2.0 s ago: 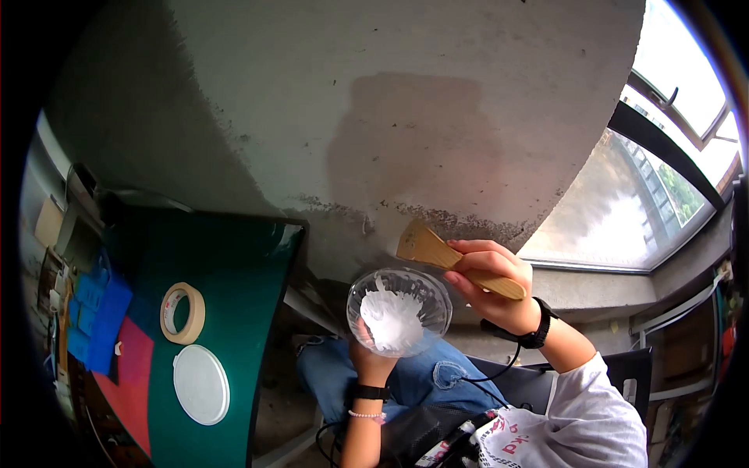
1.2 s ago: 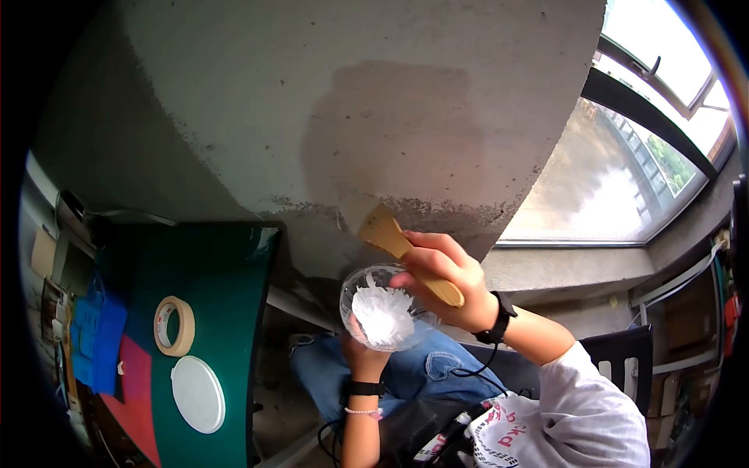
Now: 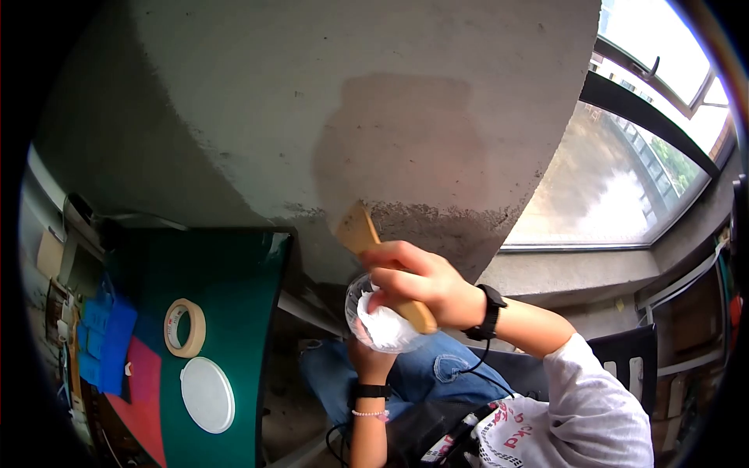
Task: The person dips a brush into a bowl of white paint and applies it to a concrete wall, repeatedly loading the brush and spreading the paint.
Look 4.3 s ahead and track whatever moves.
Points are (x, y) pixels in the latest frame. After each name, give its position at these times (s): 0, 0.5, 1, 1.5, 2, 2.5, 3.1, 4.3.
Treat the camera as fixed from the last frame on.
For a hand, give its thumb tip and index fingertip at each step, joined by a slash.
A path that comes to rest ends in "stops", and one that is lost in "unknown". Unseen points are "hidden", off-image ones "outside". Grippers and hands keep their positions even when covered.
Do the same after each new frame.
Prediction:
wooden-handled paintbrush: (370, 247) (390, 241) (378, 257) (383, 230) (382, 228) (445, 308) (400, 248) (395, 209)
right hand: (379, 301)/(373, 280) (384, 299)/(388, 278) (380, 316)/(385, 295) (386, 294)/(388, 276) (388, 295)/(388, 277) (454, 306)/(459, 304) (413, 311)/(411, 284) (400, 219)/(400, 200)

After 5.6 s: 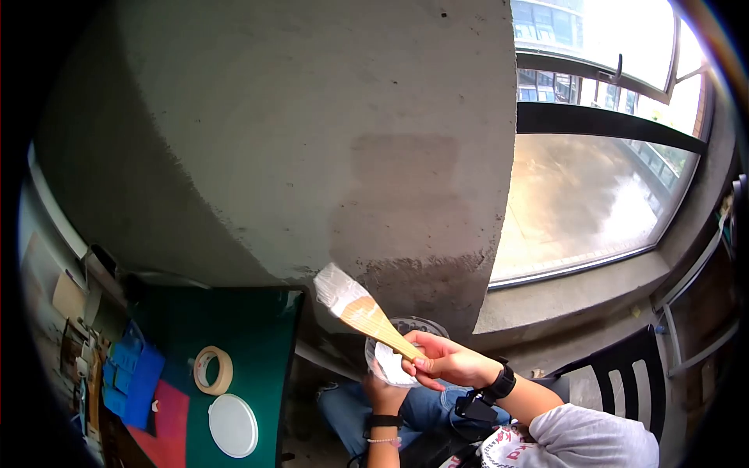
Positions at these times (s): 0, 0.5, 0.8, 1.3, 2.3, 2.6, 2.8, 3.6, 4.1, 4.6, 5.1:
wooden-handled paintbrush: (370, 318) (380, 255) (368, 258) (362, 253) (357, 271) (361, 267) (374, 269) (405, 280) (431, 284) (492, 292) (452, 340)
clear plastic bowl of white paint: (404, 351) (390, 349) (391, 346) (408, 343) (398, 348) (397, 350) (392, 352) (395, 350) (402, 350) (404, 350) (420, 356)
left hand: (418, 365)/(392, 351) (407, 362)/(375, 349) (411, 348)/(383, 338) (408, 353)/(380, 342) (409, 363)/(380, 350) (412, 363)/(382, 349) (408, 366)/(378, 352) (412, 366)/(383, 353) (416, 366)/(389, 352) (416, 366)/(384, 350) (415, 370)/(380, 352)
right hand: (417, 356)/(400, 352) (396, 289)/(382, 296) (391, 267)/(375, 298) (381, 260)/(363, 285) (369, 286)/(363, 295) (384, 268)/(371, 297) (396, 272)/(385, 298) (424, 287)/(410, 312) (447, 291)/(428, 316) (508, 305)/(491, 329) (483, 352)/(480, 344)

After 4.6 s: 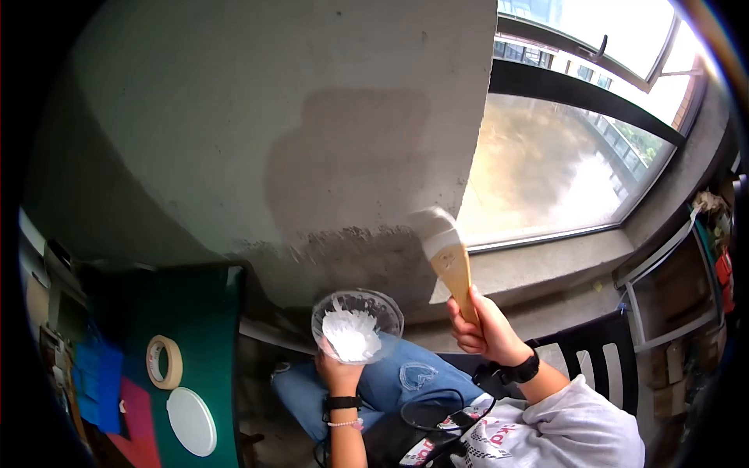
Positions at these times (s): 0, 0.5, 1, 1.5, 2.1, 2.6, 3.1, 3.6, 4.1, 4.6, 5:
wooden-handled paintbrush: (452, 267) (408, 318) (395, 336) (410, 323) (503, 217) (499, 227) (483, 236) (473, 261) (485, 223) (478, 240) (485, 218)
clear plastic bowl of white paint: (357, 326) (374, 333) (380, 335) (375, 329) (434, 290) (422, 302) (421, 313) stops
left hand: (370, 343)/(336, 327) (370, 348)/(330, 330) (365, 348)/(339, 330) (374, 349)/(343, 327) (426, 318)/(390, 279) (424, 330)/(390, 292) (422, 338)/(391, 305) stops
right hand: (471, 283)/(452, 309) (442, 332)/(439, 323) (425, 341)/(423, 338) (443, 330)/(439, 325) (520, 253)/(521, 236) (523, 264)/(526, 239) (513, 269)/(511, 248) (503, 284)/(498, 265) (512, 261)/(513, 236) (507, 274)/(504, 250) (513, 259)/(513, 235)

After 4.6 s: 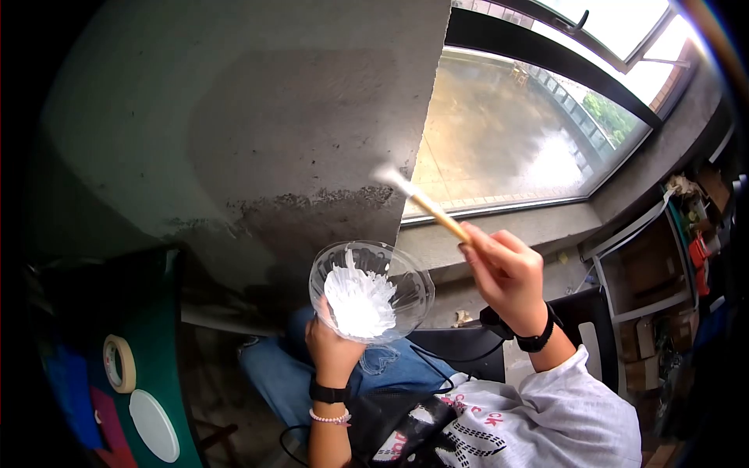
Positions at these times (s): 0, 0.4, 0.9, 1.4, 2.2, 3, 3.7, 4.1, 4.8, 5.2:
wooden-handled paintbrush: (431, 207) (439, 180) (428, 208) (429, 200) (402, 223) (438, 191) (407, 219) (414, 217) (472, 107) (410, 194)
right hand: (467, 248)/(463, 219) (474, 230)/(474, 201) (465, 245)/(462, 220) (462, 246)/(457, 220) (444, 260)/(436, 232) (467, 236)/(468, 211) (439, 257)/(421, 250) (443, 263)/(426, 245) (493, 185)/(499, 130) (442, 252)/(428, 205)

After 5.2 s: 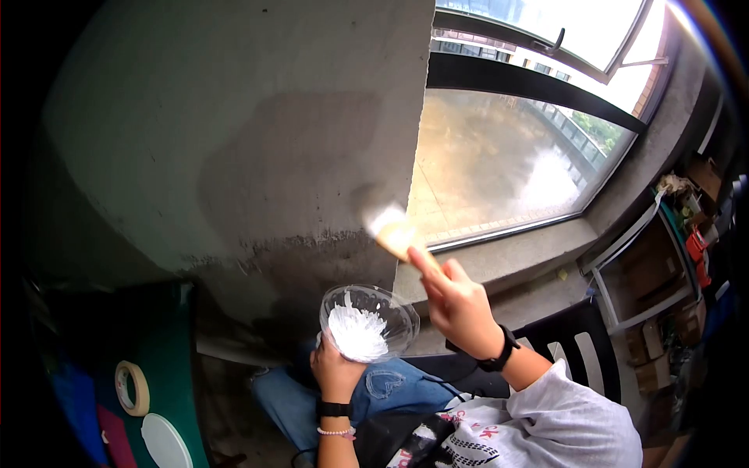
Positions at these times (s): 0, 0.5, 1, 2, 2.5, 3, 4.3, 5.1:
wooden-handled paintbrush: (398, 236) (424, 162) (434, 168) (349, 286) (371, 323) (372, 325) (378, 228) (362, 251)
clear plastic bowl of white paint: (369, 324) (369, 323) (368, 323) (351, 324) (354, 325) (355, 327) (345, 320) (349, 320)
left hand: (373, 345)/(339, 323) (373, 346)/(338, 328) (374, 345)/(339, 328) (362, 343)/(325, 323) (344, 342)/(308, 325) (340, 343)/(306, 325) (357, 346)/(313, 321) (355, 344)/(316, 324)
right hand: (430, 285)/(413, 245) (444, 229)/(434, 179) (449, 243)/(453, 186) (377, 325)/(368, 291) (416, 323)/(399, 315) (407, 318)/(401, 312) (414, 246)/(403, 227) (413, 295)/(381, 256)

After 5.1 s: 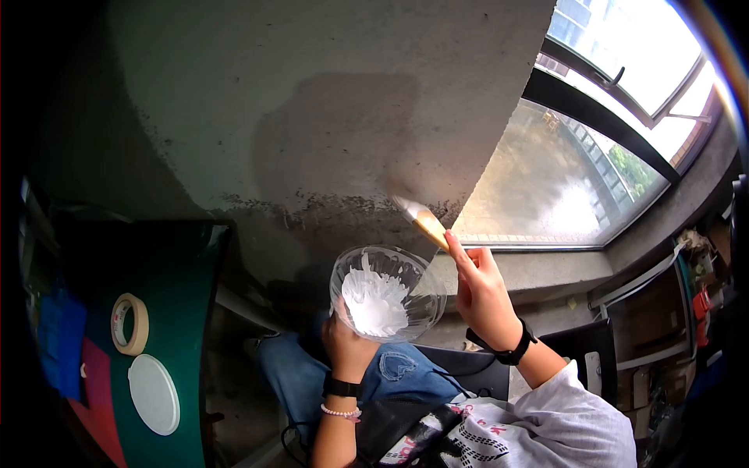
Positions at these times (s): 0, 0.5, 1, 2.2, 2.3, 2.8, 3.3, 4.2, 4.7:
wooden-handled paintbrush: (428, 225) (437, 235) (434, 242) (439, 251) (392, 233) (469, 245) (533, 219) (426, 227) (477, 228)
clear plastic bowl of white paint: (387, 294) (386, 294) (385, 294) (373, 293) (370, 295) (373, 296) (370, 297) (369, 297) (355, 343)
left hand: (387, 319)/(353, 291) (384, 318)/(353, 294) (384, 318)/(354, 294) (378, 316)/(348, 293) (378, 317)/(348, 294) (381, 321)/(349, 293) (379, 326)/(347, 292) (378, 321)/(348, 294) (332, 362)/(324, 331)
right hand: (464, 278)/(449, 232) (470, 297)/(454, 248) (473, 295)/(451, 250) (473, 312)/(445, 297) (434, 300)/(402, 281) (492, 304)/(470, 282) (529, 270)/(535, 237) (454, 269)/(441, 238) (493, 286)/(488, 251)

